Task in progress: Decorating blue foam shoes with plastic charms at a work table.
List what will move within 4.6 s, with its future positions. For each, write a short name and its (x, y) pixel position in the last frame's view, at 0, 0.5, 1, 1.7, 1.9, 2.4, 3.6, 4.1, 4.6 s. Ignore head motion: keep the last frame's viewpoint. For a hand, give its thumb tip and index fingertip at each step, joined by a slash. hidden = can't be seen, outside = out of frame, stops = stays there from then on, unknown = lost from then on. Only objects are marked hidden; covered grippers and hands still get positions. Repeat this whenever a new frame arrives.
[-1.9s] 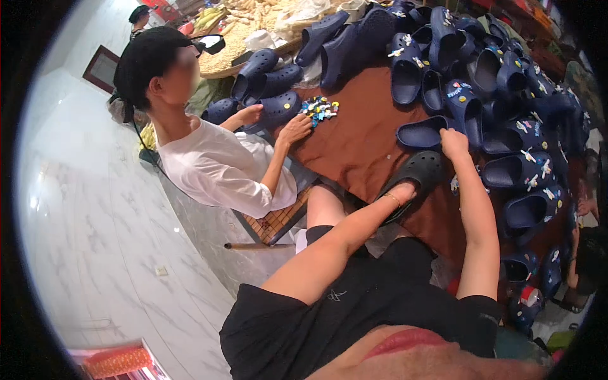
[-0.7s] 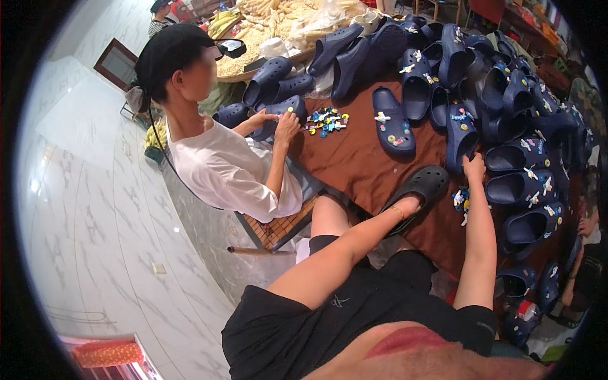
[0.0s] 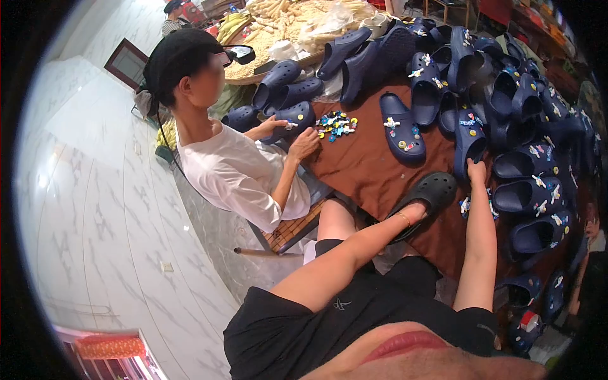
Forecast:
navy foam clog with lettering charms: (470, 141) (469, 138) (450, 125) (450, 132) stops
left hand: (425, 208)/(421, 204) (426, 217)/(427, 211) (444, 197)/(452, 184) (450, 197)/(456, 188) (449, 195)/(455, 184) (455, 198)/(459, 189) (422, 213)/(417, 209) (421, 212)/(416, 212) (423, 210)/(419, 206)
right hand: (469, 160)/(478, 165) (473, 161)/(475, 161) (459, 153)/(464, 141) (472, 198)/(474, 190) (475, 199)/(477, 196) (480, 194)/(483, 191) (452, 188)/(452, 185) (449, 185)/(455, 173) (452, 190)/(456, 178)

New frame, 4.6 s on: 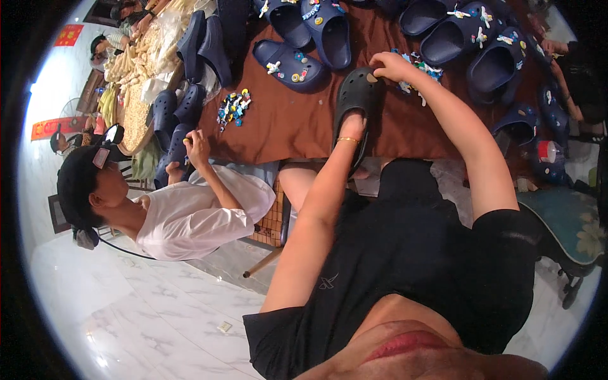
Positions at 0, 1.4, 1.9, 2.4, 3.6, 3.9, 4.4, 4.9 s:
small round pink charm: hidden hidden hidden (384, 66) hidden hidden (361, 72) (358, 75)
right hand: (378, 80)/(375, 67) (394, 63)/(392, 63) (395, 50)/(393, 45) (384, 64)/(386, 61) (369, 83)/(368, 82) (355, 85)/(356, 82) (366, 74)/(362, 72) (364, 75)/(367, 70)

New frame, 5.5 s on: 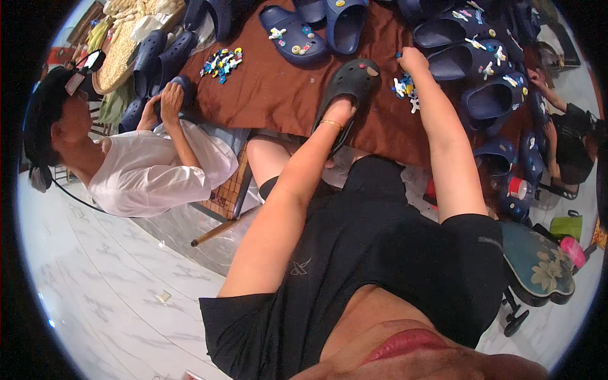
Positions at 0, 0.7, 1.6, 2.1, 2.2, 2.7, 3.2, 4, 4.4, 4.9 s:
small blue plastic charm: (399, 55) (359, 62) (344, 66) (338, 67) (337, 67) (332, 68) (332, 68) (346, 48) (370, 87) (359, 90)
right hand: (401, 59)/(406, 54) (365, 60)/(364, 57) (351, 63)/(347, 62) (345, 64)/(346, 63) (344, 63)/(344, 62) (400, 75)/(403, 70) (347, 59)/(351, 55) (351, 50)/(351, 48) (376, 92)/(376, 88) (367, 106)/(363, 95)

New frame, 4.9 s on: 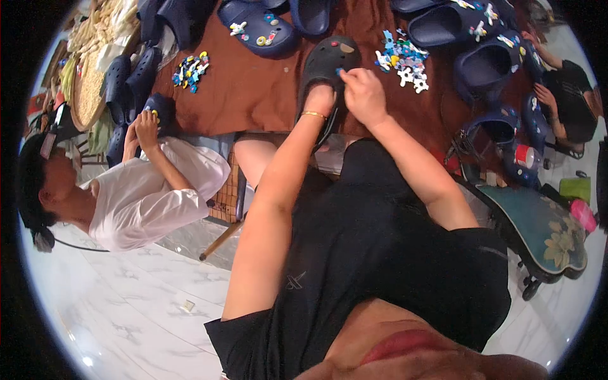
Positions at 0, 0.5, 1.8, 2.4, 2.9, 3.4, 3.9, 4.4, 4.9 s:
white and blue figure charm: hidden (384, 68) (327, 62) (318, 74) (319, 77) (303, 77) (302, 77) hidden hidden
left hand: (334, 93)/(332, 95) (335, 90)/(327, 90) (345, 80)/(341, 79) (344, 88)/(344, 80) (349, 85)/(352, 76) (338, 87)/(343, 73) (335, 86)/(339, 72) (335, 85)/(337, 71) (342, 82)/(342, 69)
right hand: (351, 86)/(344, 76) (391, 81)/(390, 74) (329, 56)/(327, 52) (317, 66)/(316, 64) (330, 83)/(327, 75) (314, 78)/(314, 75) (313, 80)/(314, 77) (314, 77)/(315, 74) (317, 76)/(319, 73)

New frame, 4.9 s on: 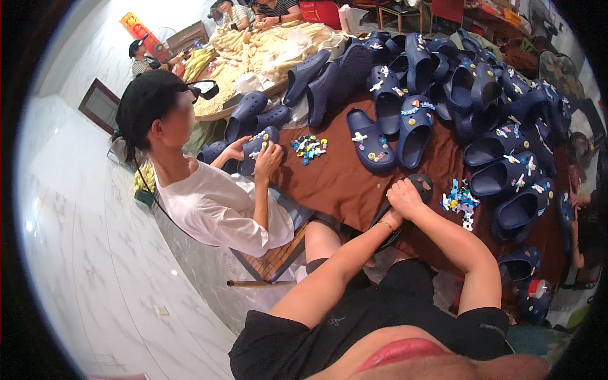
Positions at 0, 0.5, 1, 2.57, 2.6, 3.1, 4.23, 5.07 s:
black foam clog with strap: (405, 201) (401, 202) (400, 206) (398, 203) (397, 203) (397, 204) (398, 200) (392, 153)
tan plastic charm: (427, 185) (424, 184) (424, 189) hidden hidden hidden (421, 182) (416, 139)
small blue plastic charm: hidden hidden hidden (415, 200) (414, 201) (415, 202) (412, 200) (392, 144)
white and blue figure charm: hidden hidden hidden (392, 192) (392, 193) (392, 193) (390, 191) (390, 145)
left hand: (408, 210)/(411, 200) (404, 211)/(408, 201) (404, 216)/(409, 204) (403, 211)/(398, 210) (404, 211)/(400, 209) (405, 211)/(402, 207) (401, 212)/(397, 208) (385, 180)/(389, 173)
right hand: (394, 199)/(396, 197) (393, 198)/(394, 196) (392, 208)/(392, 205) (412, 178)/(412, 176) (411, 177)/(412, 176) (405, 177)/(408, 172) (438, 212)/(438, 213) (384, 203)/(398, 179)

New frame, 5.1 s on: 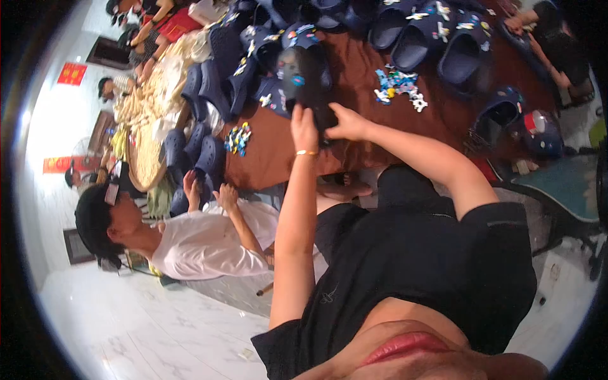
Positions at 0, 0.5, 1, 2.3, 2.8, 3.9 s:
black foam clog with strap: (304, 87) (285, 63) stops
navy foam clog with white figure charms: (420, 40) (420, 40) (423, 35) (354, 116) (347, 124) (348, 135)
tan plastic charm: (316, 60) (284, 38) stops
white and blue figure charm: (296, 82) (267, 55) stops
left hand: (313, 115)/(314, 106) (324, 127)/(311, 117) (339, 142)/(331, 130) (375, 133)/(367, 120) (354, 144)/(353, 142) (356, 145)/(354, 149)
right hand: (327, 135)/(327, 105) (395, 42)/(393, 43) (444, 36)/(432, 27) (371, 105)/(376, 93) (364, 126)/(366, 110) (355, 103)/(354, 92)

